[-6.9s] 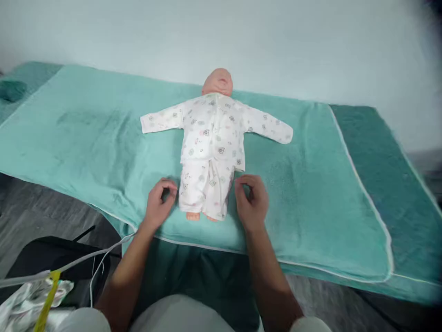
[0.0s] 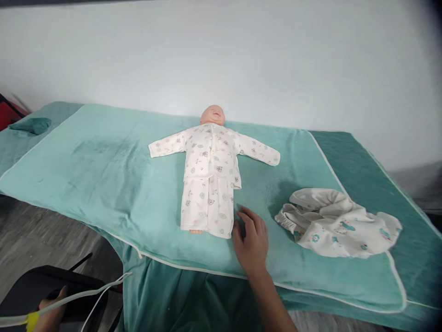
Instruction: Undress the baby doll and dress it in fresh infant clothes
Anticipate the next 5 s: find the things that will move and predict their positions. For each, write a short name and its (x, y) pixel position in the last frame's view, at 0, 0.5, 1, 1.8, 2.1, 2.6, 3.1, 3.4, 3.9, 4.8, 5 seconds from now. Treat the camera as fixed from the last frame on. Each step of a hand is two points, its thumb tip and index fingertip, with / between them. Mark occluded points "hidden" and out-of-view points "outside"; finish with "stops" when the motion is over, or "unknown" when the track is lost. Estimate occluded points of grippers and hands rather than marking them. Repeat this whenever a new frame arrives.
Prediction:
right hand: (237, 222)/(237, 214) (236, 224)/(236, 216) (225, 148)/(227, 140) (220, 131)/(220, 127) (217, 143)/(219, 138) (219, 142)/(224, 142) (220, 145)/(224, 144) (218, 157)/(218, 152) (218, 154)/(219, 151) (222, 145)/(225, 140) (226, 149)/(225, 140)

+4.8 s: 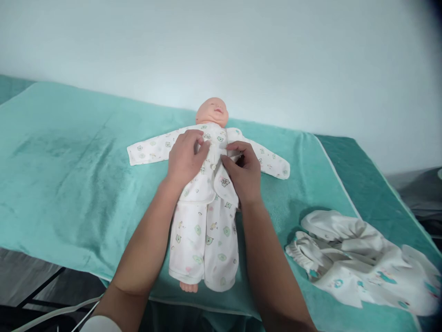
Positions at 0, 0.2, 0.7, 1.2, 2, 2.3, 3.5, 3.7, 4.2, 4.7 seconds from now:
left hand: (206, 146)/(204, 146) (213, 152)/(209, 148) (184, 139)/(183, 142) (175, 133)/(177, 124) (163, 139)/(169, 131) (162, 139)/(168, 133) (164, 148)/(163, 133) (161, 149)/(161, 136) (153, 149)/(152, 137) (151, 151)/(152, 134)
right hand: (225, 158)/(229, 151) (229, 163)/(229, 150) (237, 163)/(238, 144) (248, 151)/(243, 138) (220, 136)/(218, 129) (173, 145)/(173, 138) (177, 139)/(176, 134) (214, 130)/(209, 121) (258, 154)/(256, 143) (257, 154)/(263, 149)

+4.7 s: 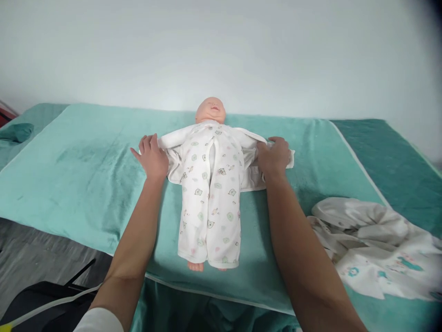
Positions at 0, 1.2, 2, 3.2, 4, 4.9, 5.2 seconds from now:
white patterned baby shirt: (218, 162) (243, 163) (238, 165) (231, 170) stops
white patterned baby pants: (211, 196) (211, 196) (211, 196) (204, 199) (204, 200) (201, 208) (204, 211)
baby doll: (211, 169) (205, 168) (203, 170) stops
left hand: (159, 151)/(159, 136) (231, 133)/(239, 132) (215, 136)/(217, 132) (203, 139)/(203, 143) (201, 140)/(199, 145) (180, 148)/(179, 166) (178, 150)/(178, 167)
right hand: (261, 145)/(267, 140) (268, 146)/(264, 143) (270, 146)/(271, 135) (213, 156)/(224, 147) (216, 150)/(232, 160) unknown

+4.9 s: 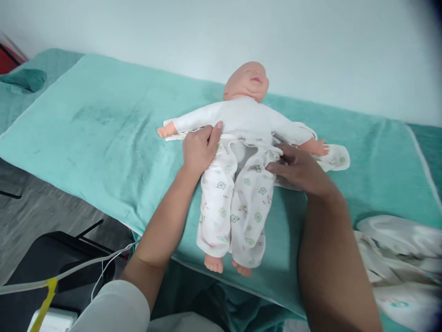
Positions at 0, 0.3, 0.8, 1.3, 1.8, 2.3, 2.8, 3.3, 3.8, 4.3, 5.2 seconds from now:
white patterned baby pants: (236, 198) (235, 200) (233, 202) (232, 204) (231, 208) (231, 207) (229, 210) stops
left hand: (221, 122)/(211, 145) (218, 124)/(210, 146) (214, 131)/(205, 155) (215, 147)/(203, 165) (212, 151)/(200, 170) (211, 155)/(198, 173) (223, 193)/(206, 175) (220, 189)/(203, 183) (219, 188)/(203, 184) stops

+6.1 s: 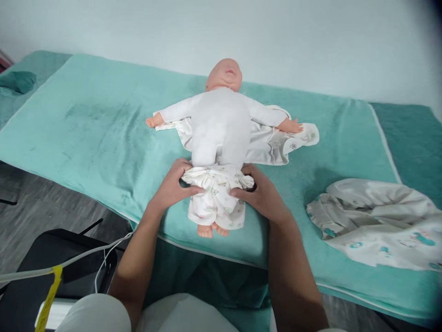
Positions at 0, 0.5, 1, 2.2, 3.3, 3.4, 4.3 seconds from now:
white patterned baby pants: (217, 196) (216, 199) (215, 199) (218, 193) (218, 193) (218, 193) (228, 241)
left hand: (206, 188)/(194, 176) (197, 184)/(189, 186) (203, 247)/(198, 185) (215, 222)/(208, 185) (215, 220)/(207, 187) (215, 219)/(208, 187) (203, 238)/(206, 227)
right hand: (227, 187)/(239, 179) (232, 187)/(242, 195) (224, 238)/(240, 183) (215, 217)/(244, 185) (216, 216)/(243, 186) (215, 216)/(243, 186) (237, 244)/(251, 238)

